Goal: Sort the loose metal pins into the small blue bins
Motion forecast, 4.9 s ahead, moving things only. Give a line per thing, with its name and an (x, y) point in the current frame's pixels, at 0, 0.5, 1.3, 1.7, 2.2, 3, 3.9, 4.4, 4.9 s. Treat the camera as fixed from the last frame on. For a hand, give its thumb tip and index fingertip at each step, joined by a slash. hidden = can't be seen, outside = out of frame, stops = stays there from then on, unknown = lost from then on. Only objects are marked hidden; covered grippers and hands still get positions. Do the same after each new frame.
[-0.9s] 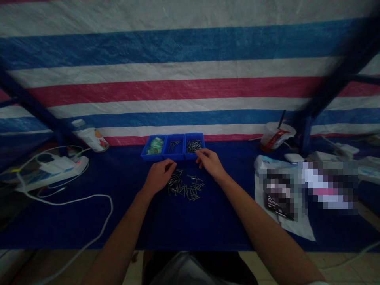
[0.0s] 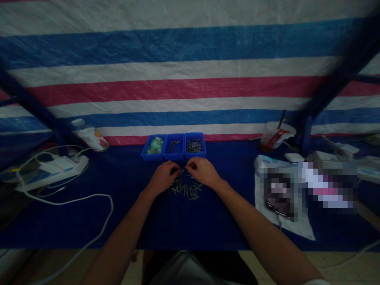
small metal pin: (182, 170) (183, 173) (182, 167) (183, 164) (193, 157) hidden hidden hidden hidden
small metal pin: hidden hidden hidden hidden hidden hidden (179, 166) (182, 162) (185, 154)
left hand: (180, 170)/(181, 171) (181, 172)/(183, 169) (181, 167)/(183, 166) (181, 166)/(181, 164) (177, 166)/(178, 165) (176, 171)/(178, 172) (176, 165)/(177, 168) (177, 164)/(178, 166) (173, 159)/(176, 158)
right hand: (187, 167)/(187, 168) (186, 170)/(183, 169) (185, 164)/(184, 165) (185, 160)/(185, 164) (197, 150)/(198, 158) (182, 172)/(181, 169) (182, 168)/(182, 169) (186, 156)/(188, 165) (190, 152)/(190, 158)

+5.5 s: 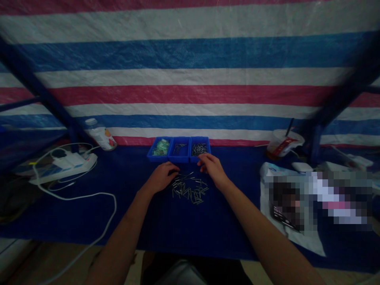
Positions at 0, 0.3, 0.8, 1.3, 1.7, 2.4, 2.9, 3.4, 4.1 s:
small metal pin: hidden hidden (188, 166) (203, 153) hidden hidden hidden hidden hidden
left hand: (178, 171)/(181, 171) (179, 171)/(180, 173) (184, 167)/(184, 168) (183, 167)/(183, 168) (185, 173)/(186, 172) (187, 176)/(188, 176) (187, 174)/(188, 176) (186, 174)/(187, 177) (185, 169)/(186, 171)
right hand: (199, 155)/(198, 159) (191, 166)/(190, 168) (191, 161)/(193, 169) (204, 152)/(205, 159) (199, 155)/(200, 159) (251, 176)/(249, 181) (200, 172)/(199, 174) (195, 177)/(194, 175) (190, 166)/(192, 169)

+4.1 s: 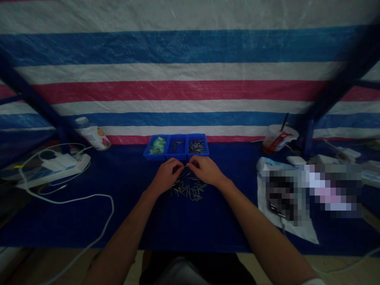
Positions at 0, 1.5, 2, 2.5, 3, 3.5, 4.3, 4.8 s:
small metal pin: hidden hidden (186, 169) (185, 167) (184, 165) (203, 147) hidden hidden
left hand: (183, 167)/(184, 169) (181, 166)/(182, 165) (183, 170)/(184, 172) (184, 167)/(180, 175) (178, 160)/(176, 169) (176, 160)/(174, 165) (170, 178)/(172, 176) (172, 177)/(176, 176)
right hand: (188, 164)/(190, 167) (189, 174)/(190, 170) (191, 168)/(188, 169) (186, 171)/(180, 167) (185, 162)/(183, 158) (202, 144)/(206, 154) (182, 175)/(179, 174) (185, 174)/(183, 175)

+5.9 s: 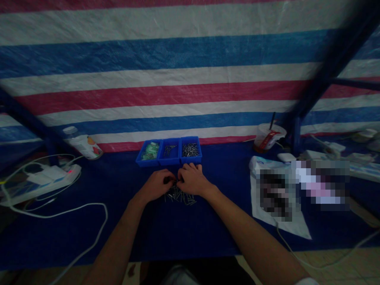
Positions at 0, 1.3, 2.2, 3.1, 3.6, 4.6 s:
left hand: (173, 180)/(176, 182) (175, 175)/(173, 179) (172, 170)/(171, 172) (173, 179)/(174, 180) (174, 177)/(175, 177) (182, 172)/(181, 167)
right hand: (179, 181)/(181, 180) (176, 167)/(180, 170) (191, 148)/(192, 159) (190, 163)/(184, 156) (190, 162)/(185, 157) (179, 175)/(172, 164)

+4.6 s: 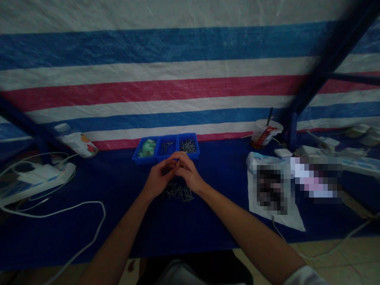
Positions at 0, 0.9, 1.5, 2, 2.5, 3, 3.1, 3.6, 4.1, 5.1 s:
left hand: (179, 169)/(178, 164) (180, 171)/(178, 163) (179, 171)/(177, 165) (179, 172)/(178, 164) (180, 172)/(177, 165) (158, 165)/(160, 166) (161, 170)/(164, 171) (163, 178)/(168, 175) (163, 177)/(166, 174) (163, 178)/(166, 172)
right hand: (176, 172)/(169, 161) (173, 174)/(166, 165) (173, 175)/(165, 165) (173, 174)/(165, 165) (173, 174)/(165, 164) (166, 180)/(164, 178) (166, 179)/(166, 178) (172, 179)/(165, 177) (174, 175)/(159, 173) (192, 145)/(194, 154)

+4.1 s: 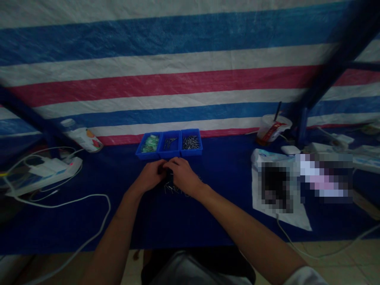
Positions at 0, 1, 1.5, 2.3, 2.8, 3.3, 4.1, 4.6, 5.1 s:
small metal pin: hidden hidden hidden (170, 159) (174, 159) (180, 151) hidden hidden hidden
left hand: (165, 172)/(169, 170) (166, 173)/(168, 168) (165, 175)/(169, 170) (170, 162)/(166, 160) (176, 166)/(172, 160) (166, 154)/(166, 154) (163, 160)/(164, 158) (175, 142)/(174, 140) (175, 143)/(176, 138)
right hand: (176, 171)/(162, 168) (195, 140)/(197, 150) (207, 152)/(208, 156) (174, 157)/(179, 160) (174, 159)/(179, 168) (185, 145)/(186, 156) (176, 170)/(177, 170) stops

